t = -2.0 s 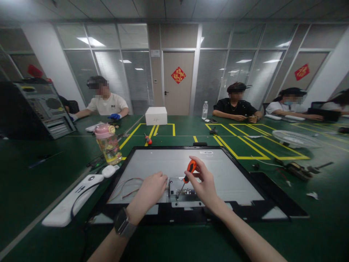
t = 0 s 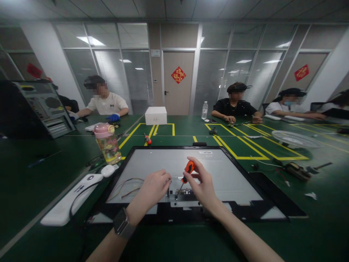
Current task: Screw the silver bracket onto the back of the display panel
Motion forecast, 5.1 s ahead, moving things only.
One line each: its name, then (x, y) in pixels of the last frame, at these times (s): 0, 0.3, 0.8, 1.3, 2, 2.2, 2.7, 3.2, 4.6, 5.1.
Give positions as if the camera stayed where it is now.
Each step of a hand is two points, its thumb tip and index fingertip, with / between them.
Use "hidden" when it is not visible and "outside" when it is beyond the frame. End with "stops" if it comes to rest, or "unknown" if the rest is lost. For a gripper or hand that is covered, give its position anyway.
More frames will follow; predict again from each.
orange and black screwdriver: (185, 177) (180, 182) (187, 179) stops
left hand: (169, 181)/(170, 183) (165, 180)/(170, 182) (167, 183)/(176, 180) stops
right hand: (187, 173)/(187, 159) (184, 183)/(179, 169) (193, 169)/(188, 158) (196, 164)/(190, 158) (193, 169)/(188, 161) (195, 167)/(189, 160) stops

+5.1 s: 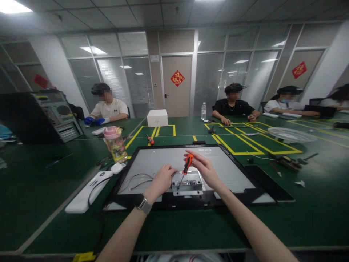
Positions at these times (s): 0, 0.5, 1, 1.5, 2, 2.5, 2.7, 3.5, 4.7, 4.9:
right hand: (193, 159)/(186, 152) (192, 159)/(187, 156) (193, 160)/(191, 157) (194, 160)/(192, 159) (194, 159)/(192, 158) (195, 157)/(193, 155) (196, 156)/(192, 153) (195, 158)/(191, 155) stops

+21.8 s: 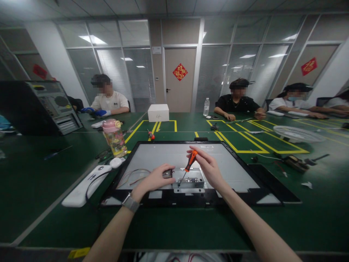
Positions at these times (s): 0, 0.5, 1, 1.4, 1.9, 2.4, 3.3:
right hand: (195, 156)/(190, 149) (195, 156)/(190, 150) (195, 158)/(192, 155) (196, 156)/(192, 155) stops

